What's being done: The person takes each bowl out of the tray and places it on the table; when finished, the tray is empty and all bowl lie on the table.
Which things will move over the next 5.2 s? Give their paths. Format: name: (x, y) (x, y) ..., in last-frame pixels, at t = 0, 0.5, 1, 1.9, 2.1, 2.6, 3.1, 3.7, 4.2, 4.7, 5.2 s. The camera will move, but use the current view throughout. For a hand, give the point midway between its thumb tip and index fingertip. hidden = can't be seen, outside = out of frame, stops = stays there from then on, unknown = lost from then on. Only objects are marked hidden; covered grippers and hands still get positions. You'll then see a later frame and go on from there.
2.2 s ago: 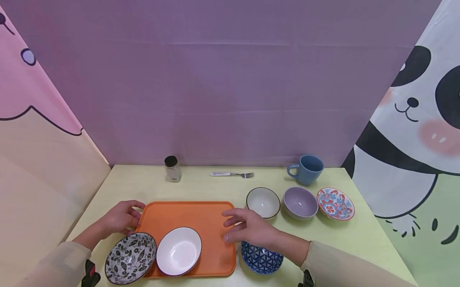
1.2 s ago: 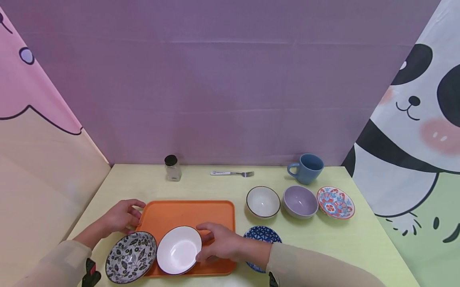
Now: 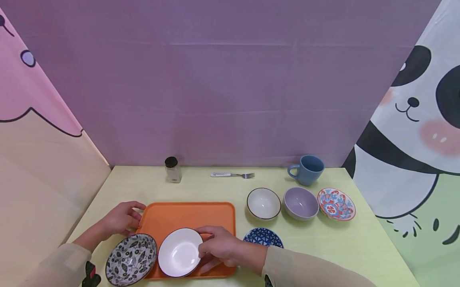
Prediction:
white bowl with dark rim: (180, 253) (184, 246) (200, 236) (257, 216) (272, 217) (306, 226) (314, 241) (310, 249) stops
right hand: (190, 240) (194, 235) (209, 225) (264, 210) (280, 210) (314, 224) (321, 239) (316, 247) (315, 247) (315, 249) (317, 234)

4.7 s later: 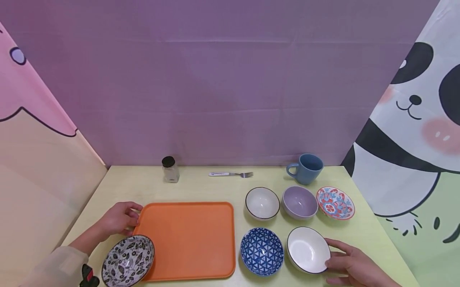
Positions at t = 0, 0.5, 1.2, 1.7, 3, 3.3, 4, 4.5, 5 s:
black and white floral bowl: (128, 261) (128, 261) (128, 261) (128, 261) (128, 261) (129, 261) (129, 262) (138, 262) (156, 256)
right hand: (314, 249) (316, 233) (260, 217) (201, 222) (145, 250) (142, 250) (142, 252) (151, 252) (167, 244)

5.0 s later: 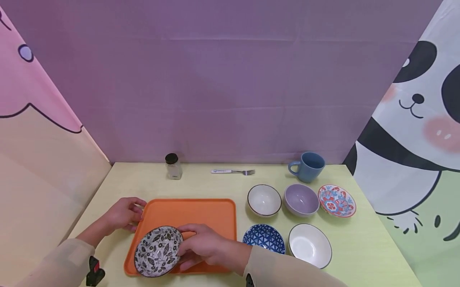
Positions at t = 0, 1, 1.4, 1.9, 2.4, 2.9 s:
black and white floral bowl: (159, 251) (201, 229) (223, 219) (255, 212) (292, 212) (328, 216)
right hand: (170, 239) (212, 219) (234, 211) (266, 207) (300, 207) (336, 215)

